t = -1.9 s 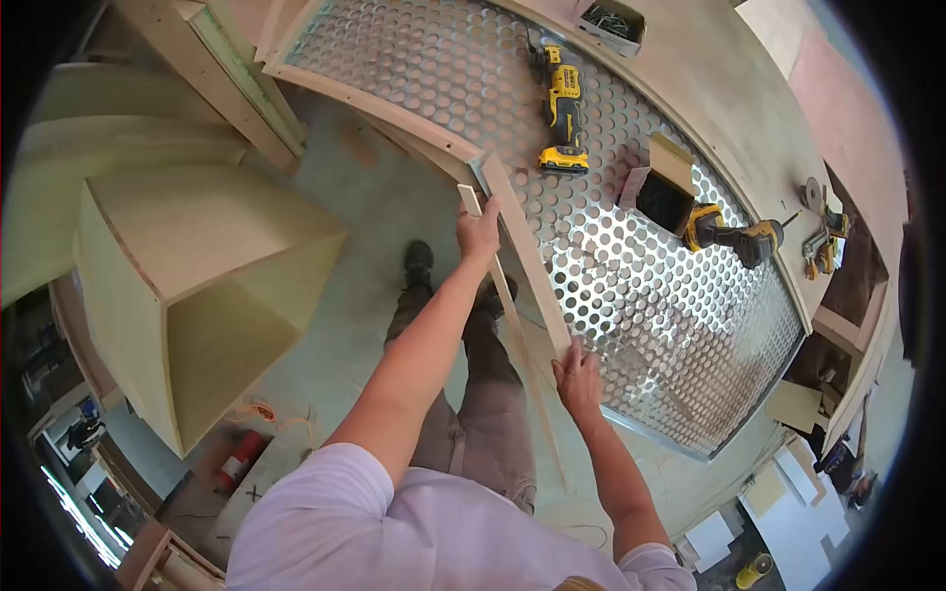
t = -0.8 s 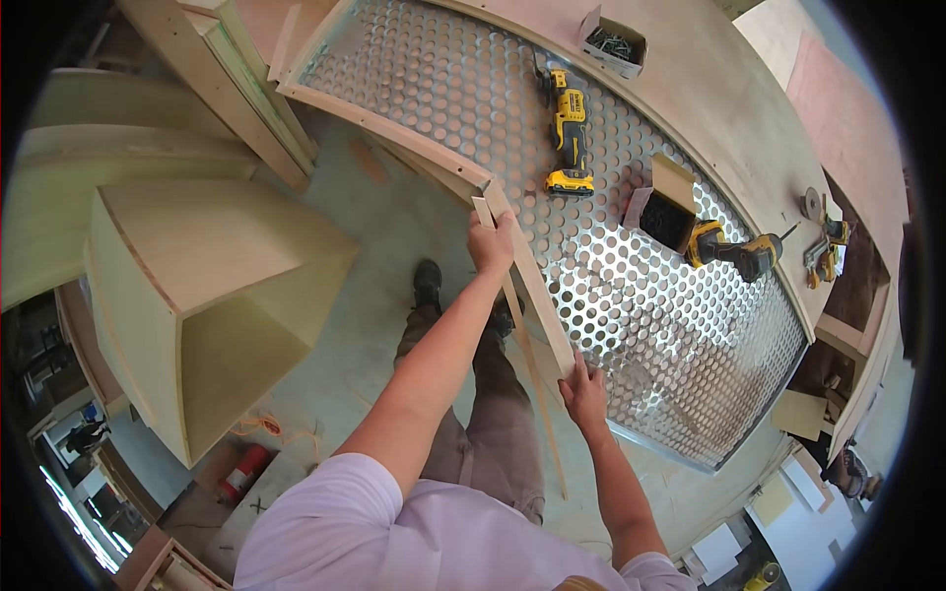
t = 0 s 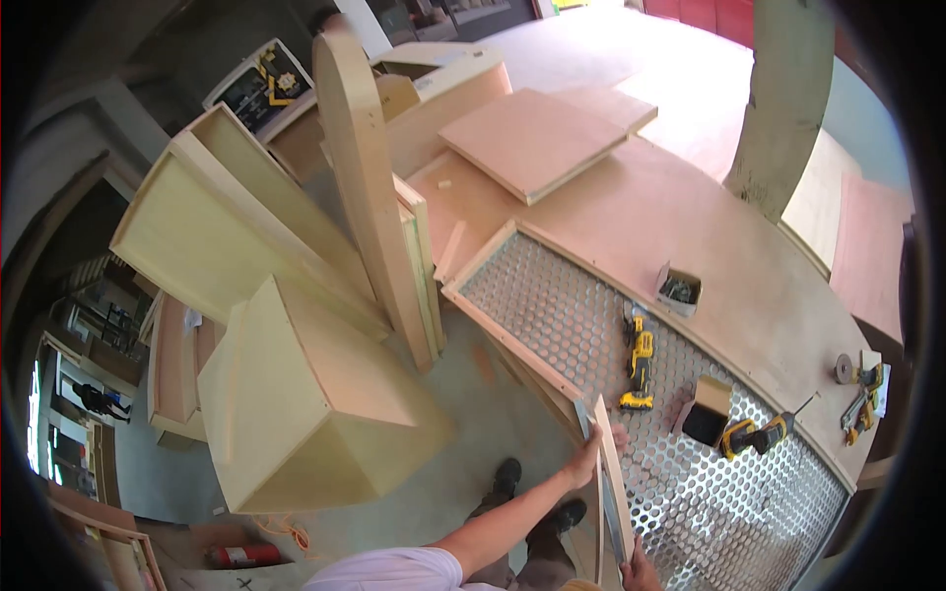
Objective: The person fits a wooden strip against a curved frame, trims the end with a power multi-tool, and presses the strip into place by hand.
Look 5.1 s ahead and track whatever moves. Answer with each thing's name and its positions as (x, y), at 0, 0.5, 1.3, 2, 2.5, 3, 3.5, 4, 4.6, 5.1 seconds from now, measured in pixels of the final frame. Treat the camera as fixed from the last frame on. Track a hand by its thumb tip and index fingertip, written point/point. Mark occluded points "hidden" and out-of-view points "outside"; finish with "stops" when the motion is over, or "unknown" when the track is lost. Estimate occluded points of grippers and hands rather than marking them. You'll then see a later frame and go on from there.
wide wooden strip: (619, 502) (622, 519) (641, 507) (614, 546) outside outside hidden (797, 463) (633, 374) (574, 394)
thin wooden strip: (600, 517) (617, 519) (635, 508) (609, 546) outside outside hidden (797, 463) (623, 377) (572, 394)
left hand: (595, 423)/(620, 427) (623, 419)/(639, 447) (649, 413)/(650, 450) (596, 401)/(619, 441) (521, 378)/(555, 395) (573, 458)/(564, 450) (569, 445)/(566, 448) (602, 443)/(601, 451) (618, 326)/(639, 342) (601, 397)/(598, 407)
right hand: (623, 565)/(639, 538) (606, 575)/(612, 558) (603, 587)/(613, 582) outside unknown

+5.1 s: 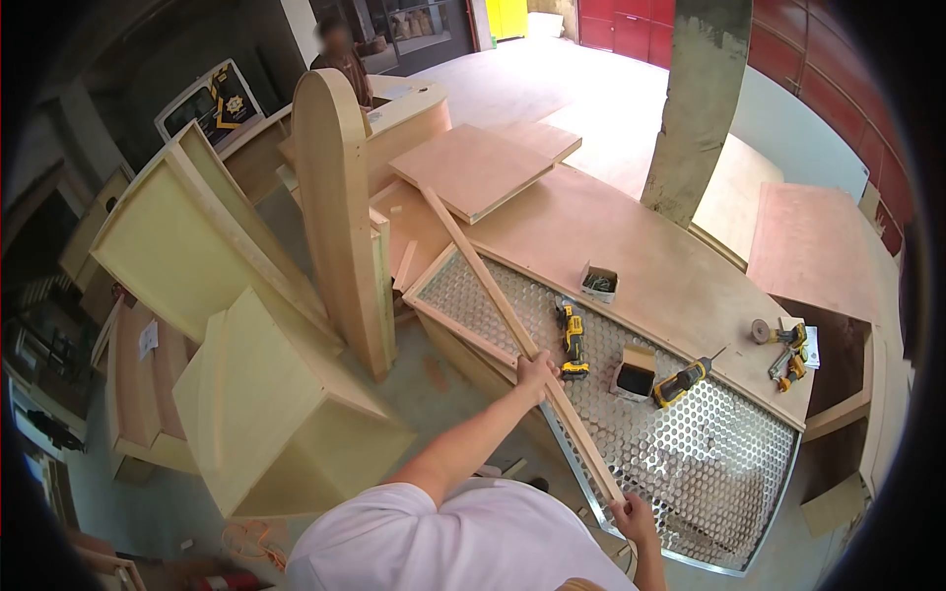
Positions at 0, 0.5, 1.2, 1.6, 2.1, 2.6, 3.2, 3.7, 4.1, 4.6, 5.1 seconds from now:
wide wooden strip: (528, 347) (529, 358) (539, 421) (544, 438) (555, 465) (551, 466) (547, 473) (557, 480) (564, 482) stops
thin wooden strip: (526, 347) (526, 360) (537, 423) (540, 440) (551, 466) (548, 467) (545, 475) (555, 483) (562, 485) stops
left hand: (548, 348)/(546, 356) (538, 360)/(540, 365) (487, 331)/(479, 340) (499, 365)/(493, 369) (517, 390)/(512, 398) (478, 358)/(478, 361) (434, 330)/(434, 327) (441, 339)/(438, 338) (435, 340)/(434, 340) (440, 339)/(437, 338) (445, 343)/(444, 343)
right hand: (613, 504)/(622, 507) (602, 504)/(617, 511) (627, 557)/(639, 549) (613, 544)/(629, 547) (598, 518)/(596, 534) (595, 534)/(599, 533) (596, 535)/(603, 544) (597, 548)/(616, 539) (607, 547)/(622, 534) (608, 546)/(624, 536) (616, 544)/(628, 537)

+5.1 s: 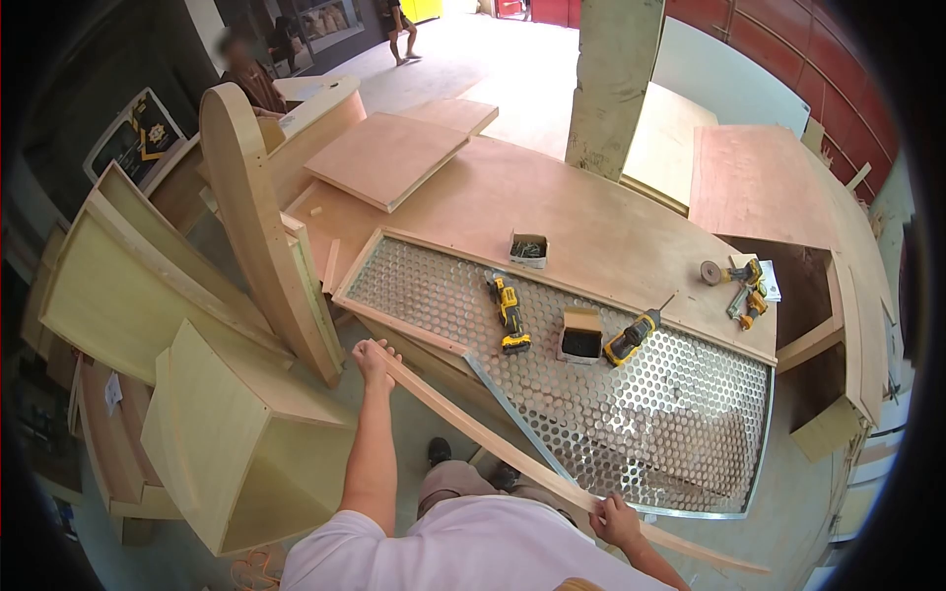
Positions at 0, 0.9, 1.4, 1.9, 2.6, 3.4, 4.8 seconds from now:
wide wooden strip: (522, 462) (558, 465) (546, 468) (543, 468) (540, 459) (544, 450) (546, 446)
thin wooden strip: (520, 465) (557, 468) (544, 470) (541, 470) (538, 461) (543, 452) (544, 447)
left hand: (369, 341)/(369, 340) (394, 360)/(391, 359) (426, 366)/(422, 366) (455, 373)/(451, 369) (477, 362)/(473, 366) (473, 357)/(466, 360) (484, 355)/(466, 360)
right hand: (592, 517)/(603, 508) (618, 506)/(625, 496) (612, 524)/(621, 500) (594, 533)/(604, 523) (582, 529)/(591, 520) (582, 511)/(589, 500) (588, 506)/(594, 495)

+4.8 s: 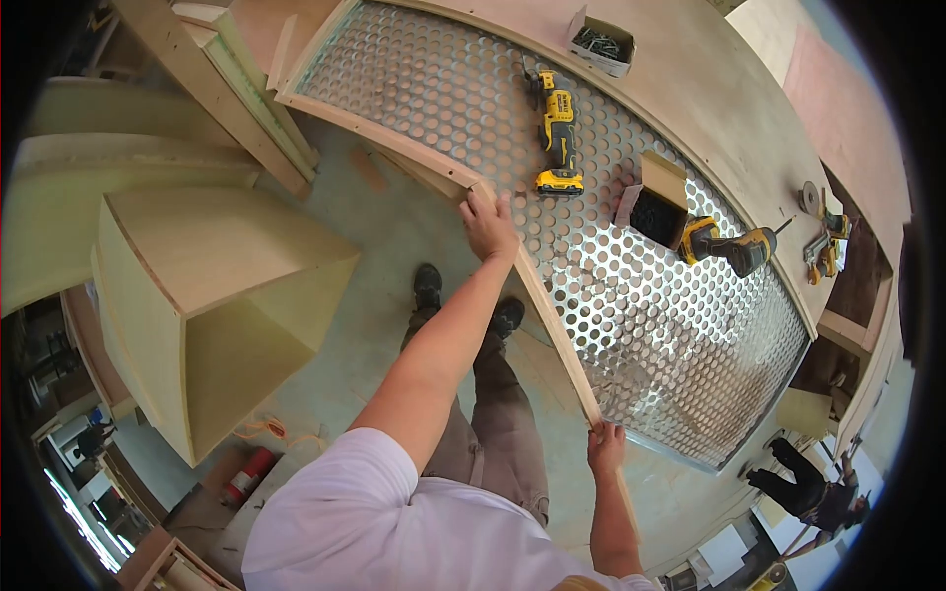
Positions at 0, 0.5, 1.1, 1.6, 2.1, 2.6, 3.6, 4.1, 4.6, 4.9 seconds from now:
right hand: (593, 435)/(604, 424) (578, 405)/(589, 394) (579, 405)/(590, 389) (576, 405)/(589, 391) (575, 404)/(588, 385) (579, 408)/(591, 397) (584, 422)/(589, 394) stops

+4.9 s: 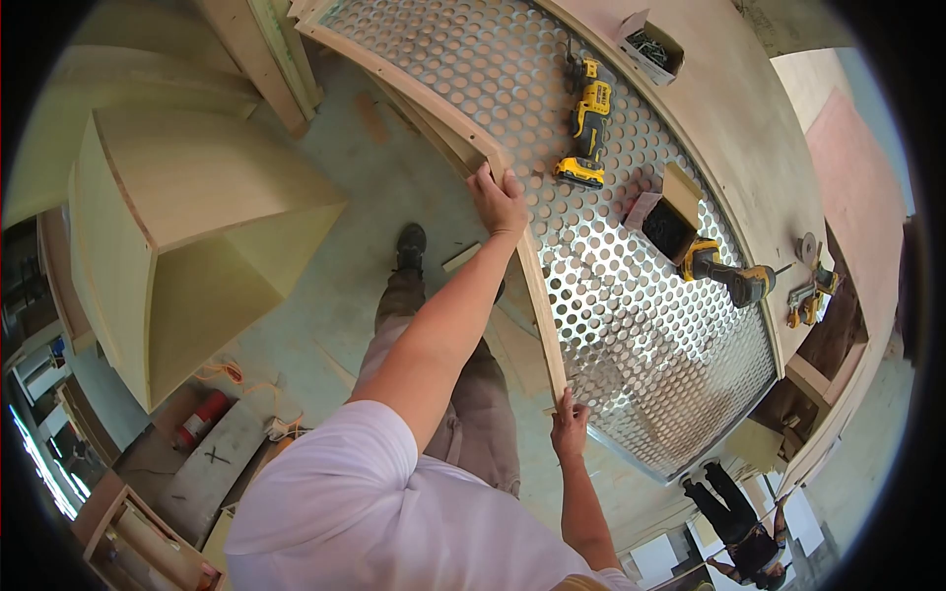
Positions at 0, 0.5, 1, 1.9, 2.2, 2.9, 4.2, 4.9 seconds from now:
wide wooden strip: (550, 340) (551, 344) (563, 362) (632, 344) stops
thin wooden strip: (547, 341) (548, 346) (560, 364) (630, 345) (628, 344) (628, 344) (628, 344) (640, 327)
yellow and black oscillating multi-tool: (590, 123) (590, 123) (590, 123) (590, 123) (590, 123) (590, 123) (463, 233) (454, 294)
left hand: (510, 172)/(486, 161) (510, 172)/(486, 161) (531, 190)/(494, 175) (585, 215)/(544, 184) (544, 158)/(534, 147) (514, 123)/(504, 125) (488, 128)/(495, 123) (554, 184)/(564, 186)
right hand: (557, 419)/(569, 388) (557, 418)/(571, 387) (569, 434)/(581, 422) (640, 360)/(665, 344) (669, 304)/(676, 311) (604, 189)/(622, 194) (431, 224)/(461, 262) (435, 273)/(438, 305)

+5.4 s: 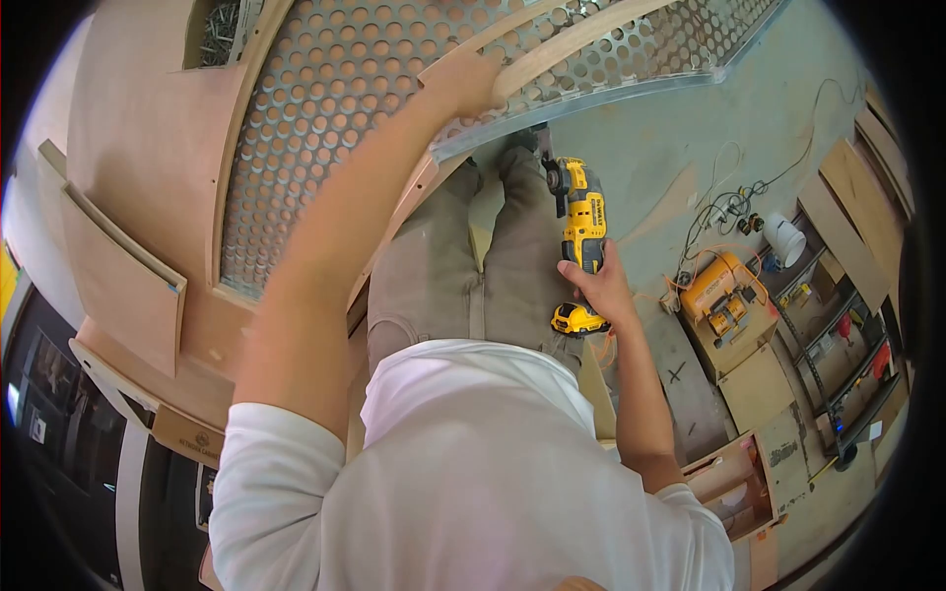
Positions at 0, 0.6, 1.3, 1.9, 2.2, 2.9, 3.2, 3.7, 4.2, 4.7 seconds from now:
wide wooden strip: (628, 12) (622, 27) (626, 22) (622, 24) (632, 18) (639, 12) (650, 11) (636, 8) outside (685, 30)
thin wooden strip: (554, 4) outside stops
yellow and black oscillating multi-tool: (582, 236) (580, 240) (568, 240) (566, 240) (571, 250) (603, 219) (459, 34) (386, 47) stops
left hand: (493, 100)/(490, 78) (448, 152)/(457, 132) (451, 147)/(457, 126) (453, 144)/(458, 123) (459, 138)/(467, 116) (441, 115)/(436, 112) (465, 134)/(435, 132) (474, 115)/(477, 142) (471, 106)/(487, 123) (463, 109)/(459, 119)
right hand: (563, 263)/(587, 252) (560, 263)/(581, 253) (548, 268)/(571, 253) (545, 270)/(570, 253) (553, 282)/(581, 263) (599, 267)/(626, 226) (480, 76)/(495, 21) (580, 49)/(570, 28) (695, 0)/outside (749, 54)/(746, 34)

